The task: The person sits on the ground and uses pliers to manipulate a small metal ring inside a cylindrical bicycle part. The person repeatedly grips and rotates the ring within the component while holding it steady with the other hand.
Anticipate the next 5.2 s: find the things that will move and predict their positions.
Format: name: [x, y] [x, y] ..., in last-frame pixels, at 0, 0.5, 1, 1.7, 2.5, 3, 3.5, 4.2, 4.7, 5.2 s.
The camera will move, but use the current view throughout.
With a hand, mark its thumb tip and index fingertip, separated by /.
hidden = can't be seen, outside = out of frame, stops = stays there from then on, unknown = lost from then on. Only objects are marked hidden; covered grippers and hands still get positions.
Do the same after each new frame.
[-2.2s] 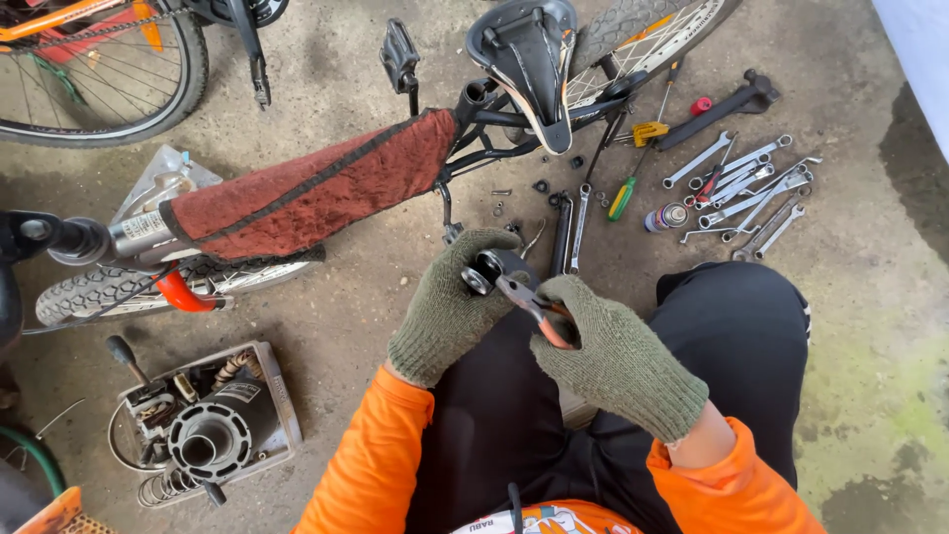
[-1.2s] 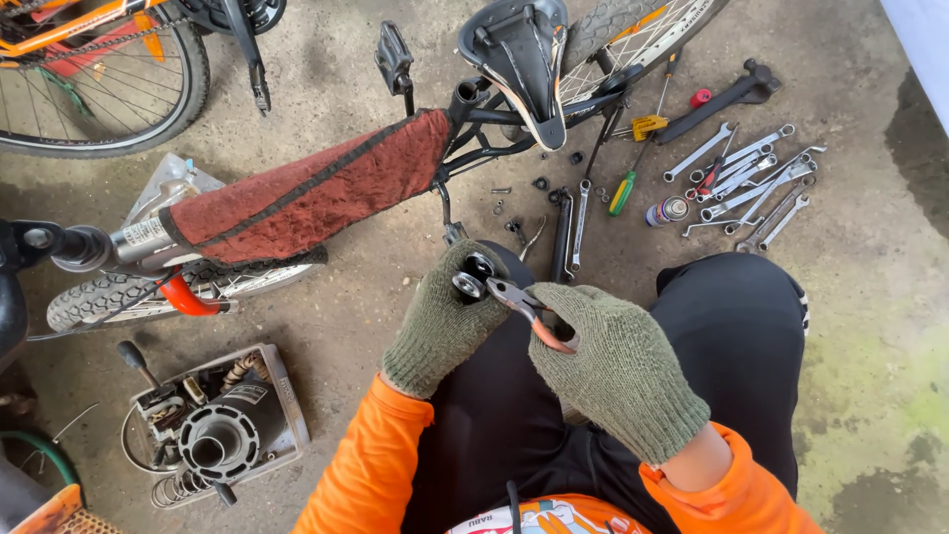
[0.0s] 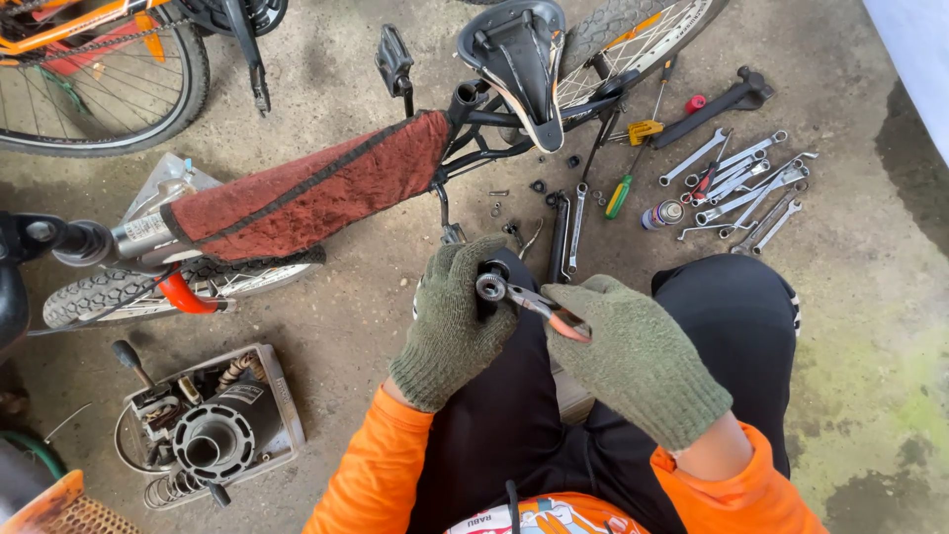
orange-handled pliers: [546, 310] [550, 314] [538, 302] [550, 301] [547, 267] [521, 245] [530, 275] [570, 260] [604, 132] [614, 125]
cylindrical metal seat clamp: [491, 283] [485, 292] [490, 284] [510, 285] hidden hidden hidden [569, 298] [608, 185] [593, 190]
left hand: [506, 306]/[499, 245] [494, 312]/[501, 262] [495, 296]/[512, 241] [501, 279]/[508, 246] [537, 249]/[549, 201] [503, 237]/[512, 198] [487, 227]/[512, 231] [554, 162]/[559, 214] [613, 82]/[607, 70] [620, 66]/[636, 50]
right hand: [556, 331]/[546, 293] [558, 342]/[546, 313] [536, 336]/[523, 301] [543, 307]/[525, 289] [536, 275]/[526, 238] [511, 250]/[525, 192] [529, 237]/[532, 216] [627, 192]/[616, 203] [625, 116]/[617, 118] [668, 104]/[668, 128]

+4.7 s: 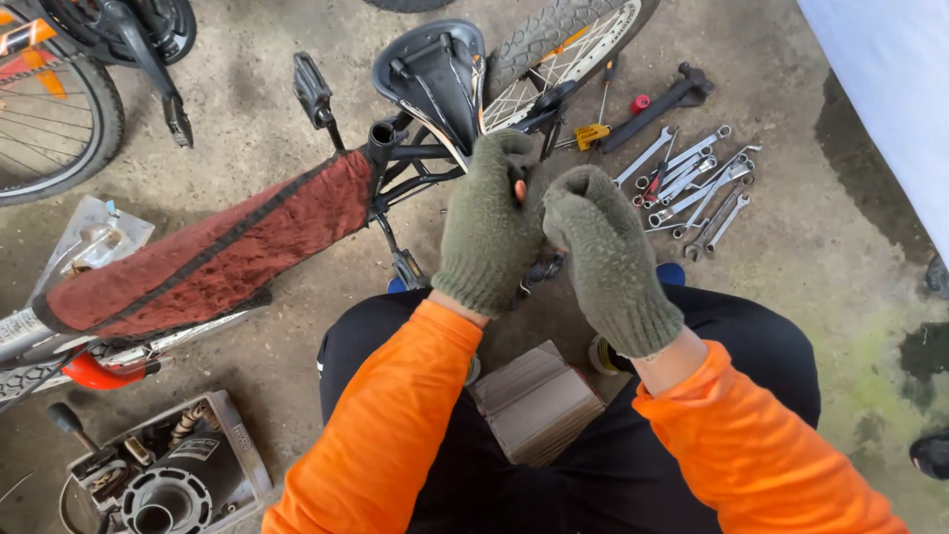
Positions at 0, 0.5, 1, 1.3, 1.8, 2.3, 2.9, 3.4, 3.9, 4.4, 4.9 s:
orange-handled pliers: [534, 215] [541, 212] [581, 278] [583, 305] [591, 309] [597, 313] [595, 319] [590, 332] [594, 330] [660, 223] [651, 219]
cylindrical metal seat clamp: [543, 270] [525, 281] [576, 304] [580, 333] [590, 339] [597, 337] [593, 342] [586, 358] [588, 354] [607, 255] [597, 263]
left hand: [538, 165]/[532, 150] [543, 152]/[558, 134] [582, 220]/[601, 232] [536, 181]/[535, 254] [567, 204]/[554, 274] [586, 227]/[579, 291] [576, 227]/[568, 297] [570, 232]/[550, 309] [564, 233]/[558, 295] [606, 293]/[601, 211] [596, 286]/[609, 241]
right hand: [554, 199]/[546, 200] [594, 191]/[596, 216] [610, 191]/[590, 193] [621, 208]/[638, 243] [628, 236]/[644, 263] [637, 250]/[648, 272] [646, 265]/[644, 266] [641, 270]/[659, 301] [647, 280]/[670, 308] [761, 191]/[759, 235] [680, 185]/[664, 133]

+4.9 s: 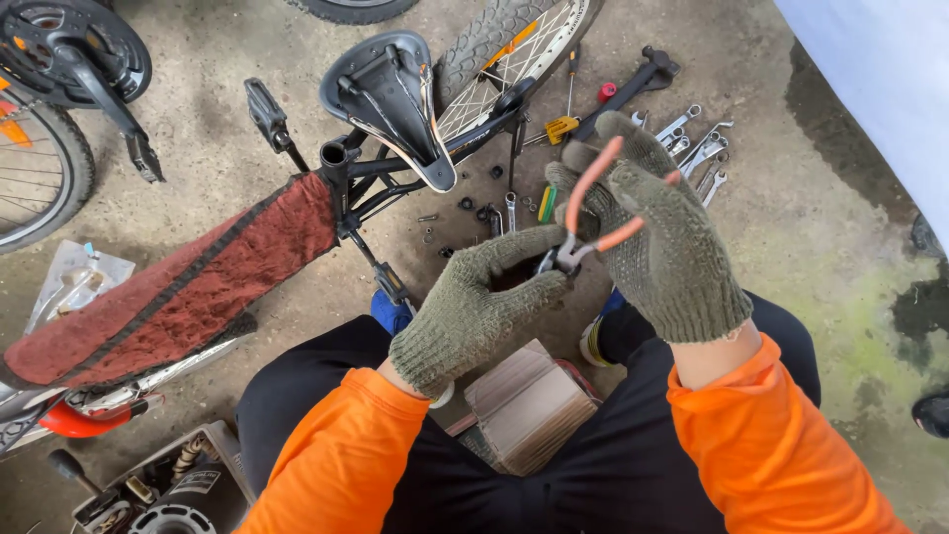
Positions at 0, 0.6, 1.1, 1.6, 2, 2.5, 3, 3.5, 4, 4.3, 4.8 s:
orange-handled pliers: [601, 217] [647, 243] [653, 244] [647, 244] [654, 241] [661, 244] [664, 243] [656, 249] [592, 249] [592, 242] [583, 254]
cylindrical metal seat clamp: [555, 266] [568, 271] [570, 261] [566, 264] [575, 250] [562, 258] [539, 248] [539, 248] [524, 209] [533, 211] [538, 225]
left hand: [555, 290]/[566, 240] [578, 307]/[581, 242] [576, 295]/[587, 224] [549, 259]/[594, 220] [563, 260]/[583, 219] [547, 228]/[584, 215] [512, 217]/[531, 213] [513, 229]/[554, 195] [534, 249]/[507, 150] [523, 255]/[496, 146] [525, 250]/[512, 171]
right hand: [624, 179]/[604, 125] [717, 180]/[709, 212] [756, 180]/[736, 220] [777, 161]/[728, 198] [793, 169]/[737, 200] [810, 185]/[750, 208] [789, 188]/[746, 196] [708, 182]/[713, 186] [563, 257]/[556, 175] [550, 244]/[559, 182] [536, 255]/[544, 189]

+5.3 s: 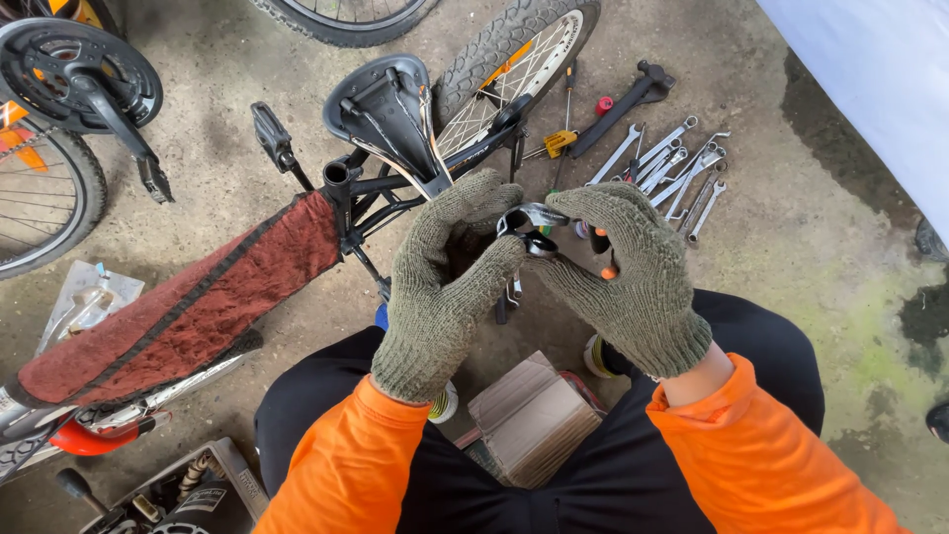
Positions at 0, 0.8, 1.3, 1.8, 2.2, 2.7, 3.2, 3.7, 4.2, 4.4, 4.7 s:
orange-handled pliers: [581, 263] [573, 267] [625, 280] [623, 274] [603, 281] [610, 270] [601, 267] [590, 274] [591, 252] [577, 244] [586, 249]
cylindrical metal seat clamp: [531, 230] [521, 235] [538, 250] [551, 255] [551, 256] [551, 259] [545, 259] [543, 267] [539, 257] [524, 251] [532, 256]
left hand: [515, 258]/[490, 186] [505, 231]/[519, 199] [516, 233]/[545, 210] [525, 241]/[546, 216] [528, 240]/[559, 220] [542, 239]/[563, 224] [536, 234]/[551, 224] [544, 231]/[556, 228] [530, 227]/[544, 226] [512, 219]/[533, 221] [523, 224]/[537, 222]
right hand: [529, 258]/[553, 197] [520, 263]/[546, 202] [691, 258]/[707, 250] [747, 252]/[721, 239] [682, 258]/[665, 248] [680, 213]/[666, 218] [673, 208]/[656, 210] [627, 237]/[623, 230] [652, 208]/[635, 197] [630, 202]/[610, 193] [648, 198]/[620, 204]

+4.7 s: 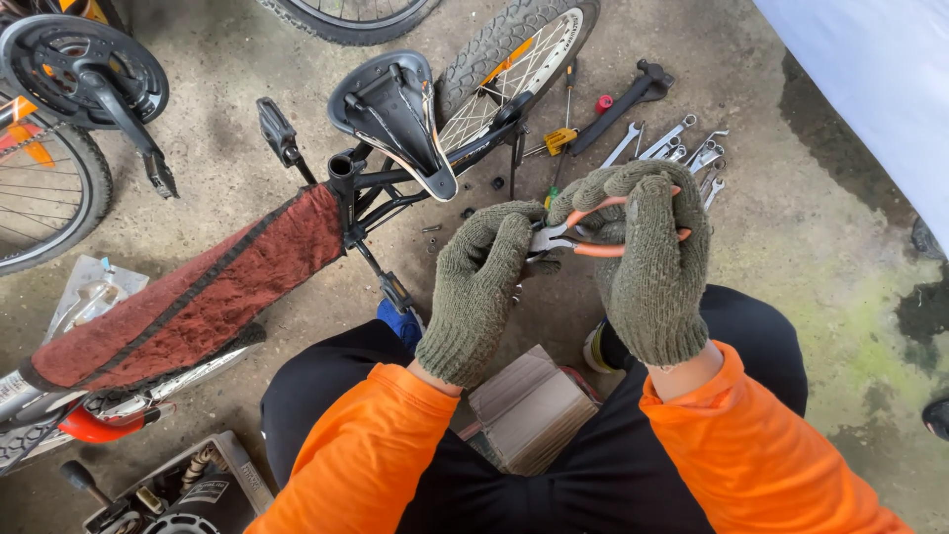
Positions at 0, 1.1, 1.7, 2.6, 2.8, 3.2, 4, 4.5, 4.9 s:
orange-handled pliers: [587, 231] [594, 234] [597, 229] [598, 242] [546, 283] [445, 371] [440, 354] [432, 358] [409, 391]
cylindrical metal seat clamp: [534, 242] [528, 245] [534, 241] [540, 252] [506, 280] [415, 382] [425, 390] [395, 391] [388, 407]
left hand: [526, 210]/[539, 209] [559, 261]/[561, 217] [542, 263]/[551, 212] [550, 276]/[562, 215] [506, 307]/[530, 248] [410, 396]/[417, 326] [449, 395]/[424, 305] [415, 398]/[381, 315] [421, 429]/[392, 359]
right hand: [647, 181]/[621, 187] [642, 181]/[620, 183] [645, 182]/[624, 182] [631, 190]/[615, 186] [564, 247]/[549, 233] [456, 326]/[434, 319] [449, 307]/[429, 307] [465, 308]/[442, 304] [422, 354]/[404, 347]

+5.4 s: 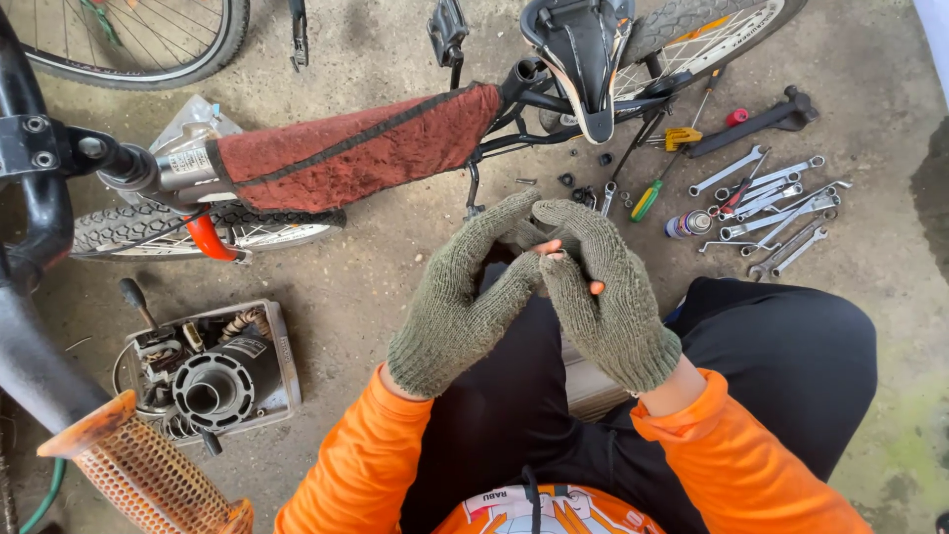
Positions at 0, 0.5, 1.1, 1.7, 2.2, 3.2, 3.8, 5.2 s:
orange-handled pliers: [555, 267] [538, 302] [522, 345] [555, 340] [637, 322] [653, 135] [667, 127] [722, 128]
cylindrical metal seat clamp: hidden hidden [502, 297] [555, 283] [650, 254] [677, 82] [693, 76] [728, 68]
left hand: [538, 268]/[533, 199] [513, 318]/[530, 244] [522, 386]/[510, 321] [541, 385]/[543, 317] [636, 296]/[661, 279] [647, 129]/[650, 110] [666, 119]/[661, 110] [730, 150]/[713, 152]
right hand: [546, 258]/[546, 210] [538, 310]/[536, 282] [532, 373]/[540, 357] [559, 364]/[552, 373] [657, 334]/[639, 342] [680, 129]/[655, 158] [688, 140]/[676, 163] [734, 152]/[722, 159]

